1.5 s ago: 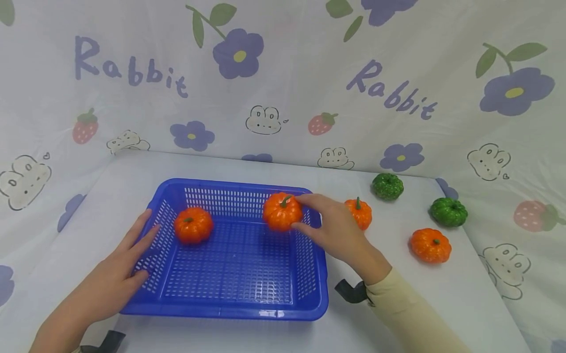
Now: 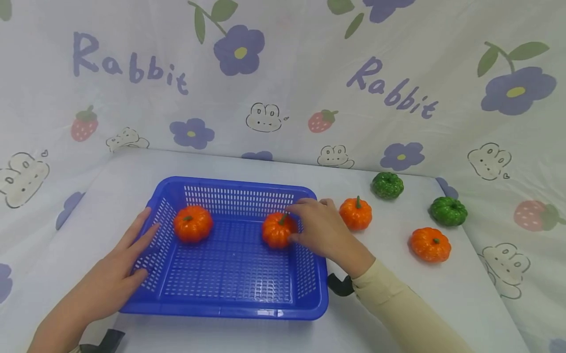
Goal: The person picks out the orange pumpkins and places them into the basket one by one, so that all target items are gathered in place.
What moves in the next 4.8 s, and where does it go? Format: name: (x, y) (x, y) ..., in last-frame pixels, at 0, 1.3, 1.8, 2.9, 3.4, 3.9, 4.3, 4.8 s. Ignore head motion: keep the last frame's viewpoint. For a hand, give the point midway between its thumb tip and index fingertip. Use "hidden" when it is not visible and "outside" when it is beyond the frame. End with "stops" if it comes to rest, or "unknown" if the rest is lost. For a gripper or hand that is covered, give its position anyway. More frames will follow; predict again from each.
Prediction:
right hand: (291, 220) (338, 196) (359, 195) (373, 198) (368, 202) (362, 207) (359, 209) (358, 210)

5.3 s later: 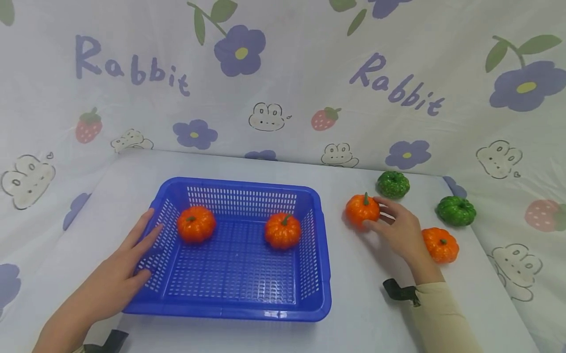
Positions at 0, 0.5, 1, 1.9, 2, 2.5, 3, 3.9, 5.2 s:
orange pumpkin with long stem: (362, 211) (362, 203) (361, 198) (348, 191) (345, 190) (331, 186) (322, 184) (292, 187) (237, 203)
right hand: (366, 207) (367, 200) (366, 196) (355, 190) (353, 189) (341, 185) (333, 183) (305, 187) (254, 200)

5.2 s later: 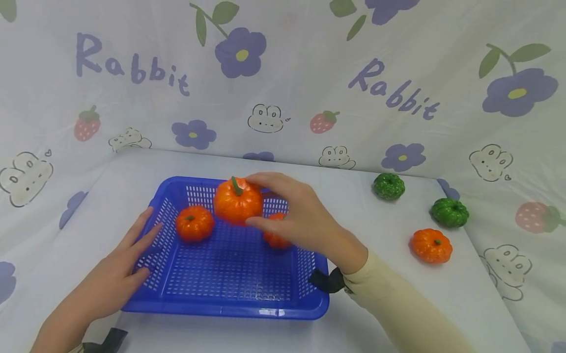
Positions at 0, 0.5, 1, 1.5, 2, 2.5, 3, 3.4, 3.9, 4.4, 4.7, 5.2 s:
orange pumpkin with long stem: (238, 202) (217, 208) (198, 219) (190, 233) (186, 260) (187, 269) (184, 275) stops
right hand: (254, 200) (234, 206) (217, 213) (209, 227) (203, 249) (207, 259) (210, 264) (204, 246) (222, 217) (248, 204) (264, 202) (289, 199)

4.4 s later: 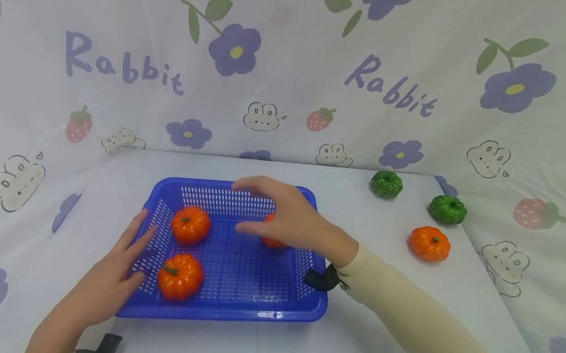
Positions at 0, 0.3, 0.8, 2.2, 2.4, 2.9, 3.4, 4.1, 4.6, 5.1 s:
right hand: (244, 205) (259, 203) (285, 199) (357, 192) (366, 193) (392, 195) (421, 202) (442, 212) (443, 222) (431, 229)

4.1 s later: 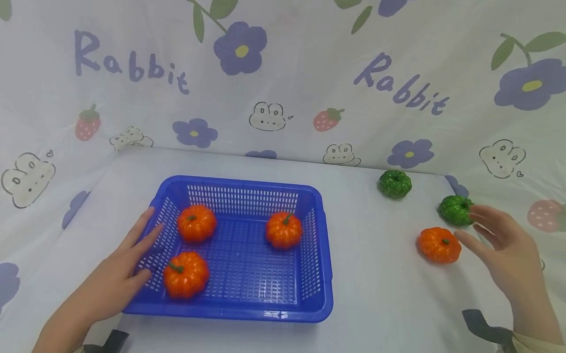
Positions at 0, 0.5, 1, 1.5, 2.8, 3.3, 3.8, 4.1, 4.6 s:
flat orange pumpkin: (439, 245) (439, 245) (439, 245) (440, 244) (434, 218) (417, 209) (381, 208) (365, 211) (336, 219)
right hand: (453, 214) (454, 223) (441, 230) (434, 233) (436, 210) (417, 204) (386, 205) (370, 206) (340, 215)

